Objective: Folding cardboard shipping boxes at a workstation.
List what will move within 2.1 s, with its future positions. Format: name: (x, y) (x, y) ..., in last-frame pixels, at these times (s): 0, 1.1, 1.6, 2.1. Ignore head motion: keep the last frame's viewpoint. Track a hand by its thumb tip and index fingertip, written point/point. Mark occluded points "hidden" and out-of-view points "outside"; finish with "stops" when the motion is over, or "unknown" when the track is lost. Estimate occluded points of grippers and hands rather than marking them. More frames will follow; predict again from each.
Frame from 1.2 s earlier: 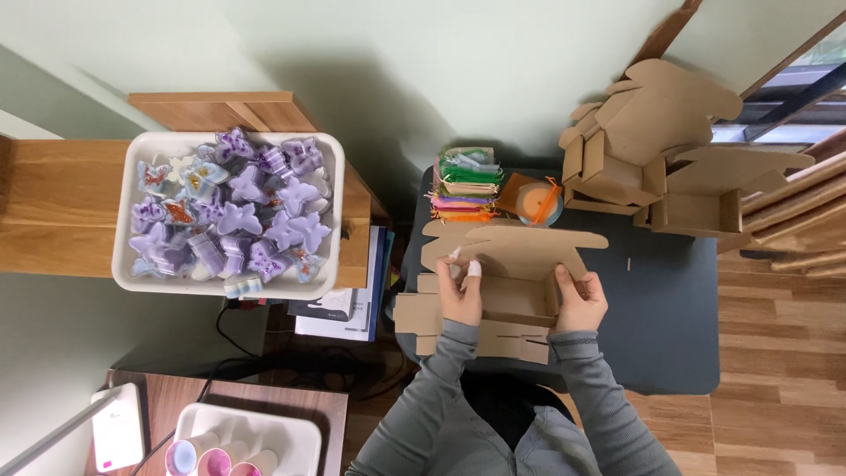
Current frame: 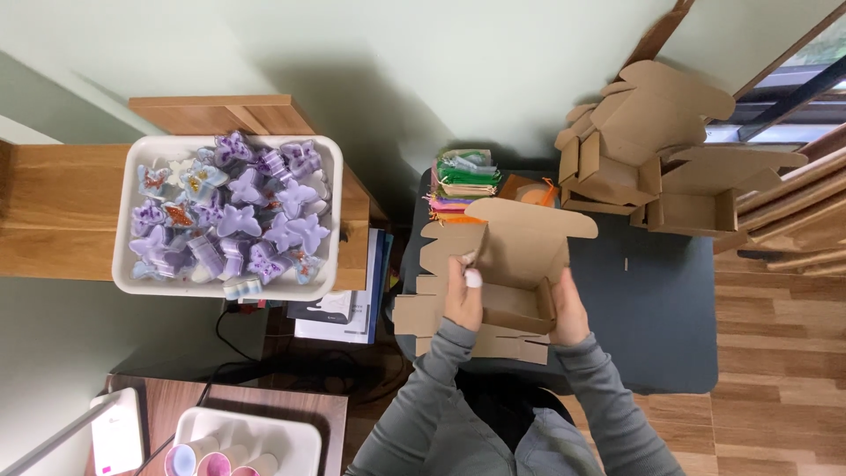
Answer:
brown cardboard mailer box: (518, 278) (504, 291) (505, 284) (535, 270)
left hand: (475, 268)/(475, 261) (442, 259)/(465, 261) (448, 259)/(456, 249) (498, 264)/(489, 244)
right hand: (566, 272)/(560, 258) (561, 298)/(531, 271) (563, 274)/(544, 258) (578, 293)/(598, 277)

